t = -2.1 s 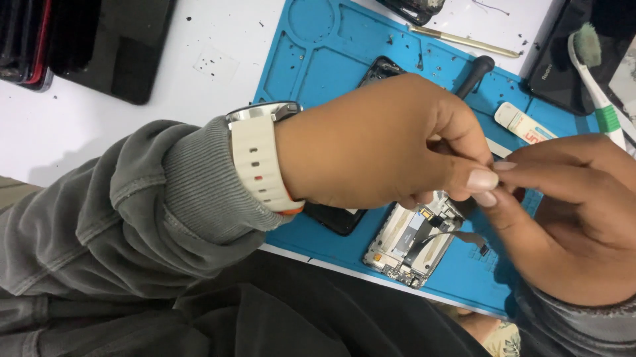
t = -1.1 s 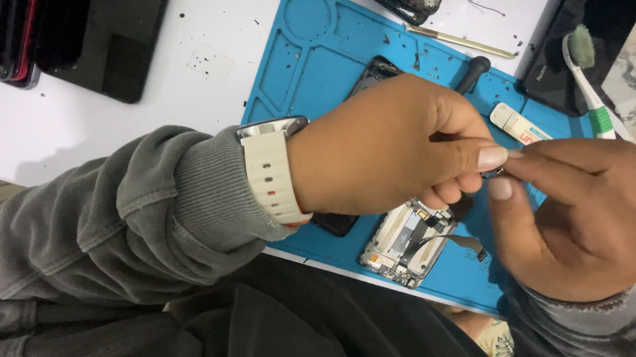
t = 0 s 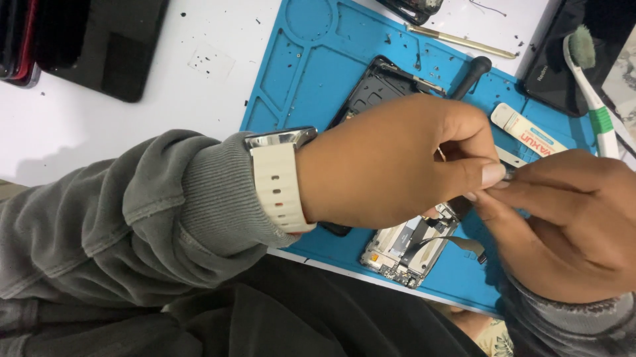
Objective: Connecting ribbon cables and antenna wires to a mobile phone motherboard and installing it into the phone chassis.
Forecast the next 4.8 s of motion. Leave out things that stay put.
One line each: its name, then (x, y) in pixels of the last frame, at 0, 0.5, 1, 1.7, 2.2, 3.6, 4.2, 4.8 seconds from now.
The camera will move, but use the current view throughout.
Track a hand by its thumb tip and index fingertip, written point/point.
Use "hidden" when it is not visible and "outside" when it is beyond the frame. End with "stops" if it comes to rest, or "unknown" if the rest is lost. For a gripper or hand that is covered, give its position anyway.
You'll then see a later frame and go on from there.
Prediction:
small black camera module: (508, 176) (512, 164) (516, 154) (509, 159) (505, 162) (508, 158) (469, 149) (468, 148)
left hand: (494, 165)/(470, 185) (491, 163)/(471, 182) (492, 127)/(450, 155) (379, 112)/(395, 110) (375, 145)/(391, 121) (486, 178)/(498, 133) (481, 68)/(461, 57) (477, 62)/(454, 59)
right hand: (479, 206)/(494, 181) (472, 187)/(511, 172) (537, 151)/(530, 155) (501, 146)/(503, 156) (521, 156)/(503, 177) (526, 161)/(526, 153) (478, 154)/(483, 150) (472, 153)/(481, 140)

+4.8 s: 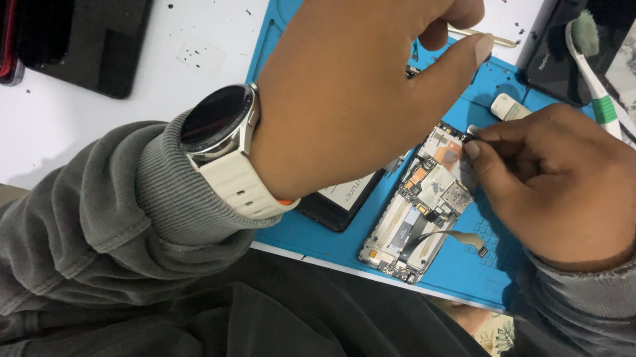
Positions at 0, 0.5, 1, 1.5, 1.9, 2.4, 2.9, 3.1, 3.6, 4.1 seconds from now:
small black camera module: (468, 138) (467, 142) hidden hidden hidden (483, 186) hidden hidden hidden (508, 177)
left hand: (476, 43)/(452, 41) (467, 23)/(427, 31) (402, 45)/(401, 48) (301, 138)/(302, 135) (365, 138)/(368, 148) (467, 175)/(492, 179) (469, 194)/(483, 151) (474, 202)/(490, 150) (480, 196)/(489, 141) (493, 174)/(492, 134)
right hand: (471, 143)/(481, 130) (465, 155)/(475, 137) (459, 165)/(460, 143) (459, 167)/(457, 143) (480, 165)/(491, 133) (510, 185)/(515, 161) (498, 198)/(498, 180) (491, 203)/(499, 181) (480, 204)/(488, 178) (517, 177)/(530, 169)

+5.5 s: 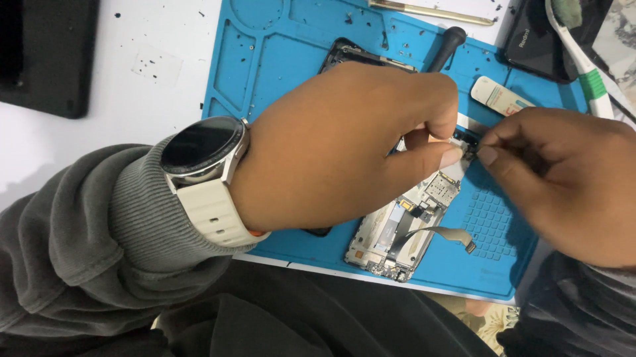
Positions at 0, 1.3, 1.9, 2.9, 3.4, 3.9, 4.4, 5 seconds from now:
left hand: (442, 151)/(421, 146) (439, 151)/(414, 144) (386, 210)/(420, 149) (386, 206)/(426, 146) (388, 208)/(424, 147) (388, 207)/(426, 148) (384, 210)/(412, 157) (406, 201)/(433, 158)
right hand: (490, 148)/(483, 157) (484, 159)/(486, 158) (486, 176)/(473, 143) (481, 152)/(479, 150) (477, 153)/(485, 149) (463, 158)/(472, 153) (470, 156)/(477, 142) (468, 191)/(464, 192)

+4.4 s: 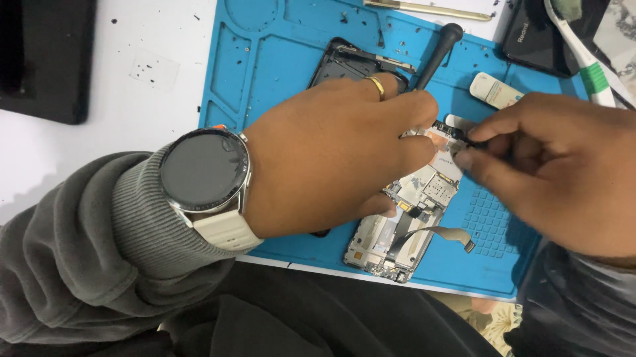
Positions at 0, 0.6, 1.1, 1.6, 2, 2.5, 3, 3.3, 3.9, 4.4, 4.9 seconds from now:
phone motherboard: (436, 176) (434, 179) (443, 192) (453, 148) (451, 150) (441, 148) (433, 148) (427, 147) (422, 145) (423, 144) (430, 140)
left hand: (383, 207)/(410, 153) (404, 198)/(429, 154) (439, 172)/(458, 166) (396, 136)/(389, 132) (378, 147)/(368, 159) (387, 154)/(360, 172) (285, 183)/(318, 200) (295, 182)/(308, 207) (314, 182)/(310, 205) (318, 170)/(337, 186) (323, 170)/(361, 168)
right hand: (469, 152)/(476, 137) (467, 187)/(463, 188) (460, 247)/(461, 158) (484, 164)/(492, 128) (483, 155)/(483, 129) (471, 149)/(460, 132) (454, 174)/(453, 120) (452, 173)/(450, 123) (440, 181)/(444, 124) (440, 180)/(441, 125) (452, 169)/(452, 123)

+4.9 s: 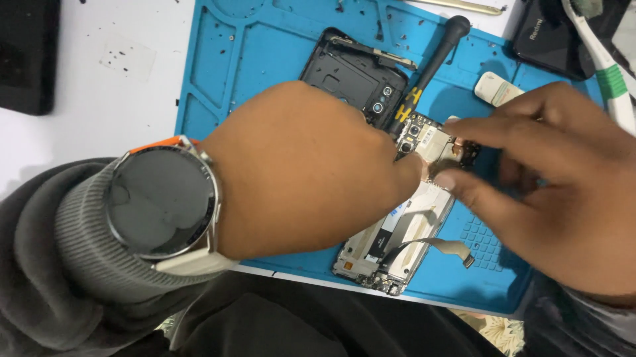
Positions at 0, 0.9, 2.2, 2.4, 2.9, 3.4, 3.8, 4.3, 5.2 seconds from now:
flat ribbon cable: (432, 241) (432, 241) (432, 241) (432, 241) (432, 241) (432, 241) (432, 241) (432, 241) (420, 220)
thin black antenna wire: (438, 238) (438, 238) (438, 238) (438, 238) (444, 217) (441, 223) (439, 227) (441, 223) hidden
left hand: (318, 176)/(359, 175) (319, 172)/(356, 177) (319, 169)/(360, 173) (324, 169)/(365, 171) (329, 170)/(381, 163) (326, 172)/(377, 166) (326, 170)/(376, 166) (325, 166)/(369, 169) (360, 189)/(377, 166)
right hand: (458, 178)/(460, 128) (501, 175)/(484, 137) (462, 203)/(516, 239) (473, 208)/(483, 204) (482, 232)/(470, 191) (464, 262)/(460, 239) (450, 277)/(445, 253) (469, 255)/(464, 211) (440, 231)/(445, 208)

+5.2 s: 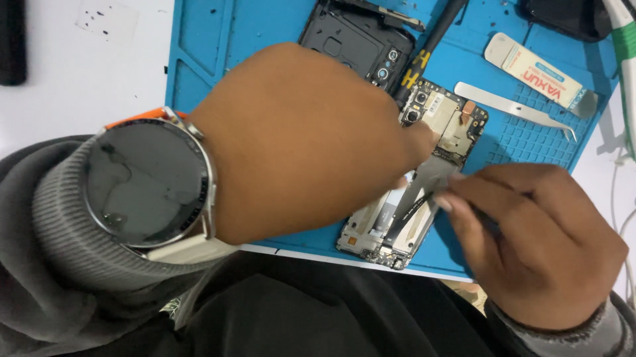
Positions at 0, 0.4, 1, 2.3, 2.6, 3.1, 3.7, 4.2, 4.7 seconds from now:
flat ribbon cable: (422, 199) hidden hidden (422, 184) (422, 184) (422, 184) (422, 184) (422, 184) hidden
black plastic speaker module: hidden hidden hidden hidden hidden (337, 110) (314, 110) (297, 110) (501, 219)
left hand: (362, 168)/(379, 144) (377, 175)/(415, 163) (381, 169)/(400, 172) (361, 137)/(341, 145) (371, 176)/(348, 140) (305, 105)/(282, 91) (303, 145)/(276, 99) (278, 105)/(269, 116) (442, 176)/(421, 197)
right hand: (443, 210)/(450, 186) (446, 179)/(469, 158) (447, 194)/(446, 172) (474, 163)/(503, 128) (477, 166)/(519, 114) (454, 166)/(511, 104) (452, 171)/(508, 109) (474, 168)/(529, 106) (488, 201)/(543, 155)

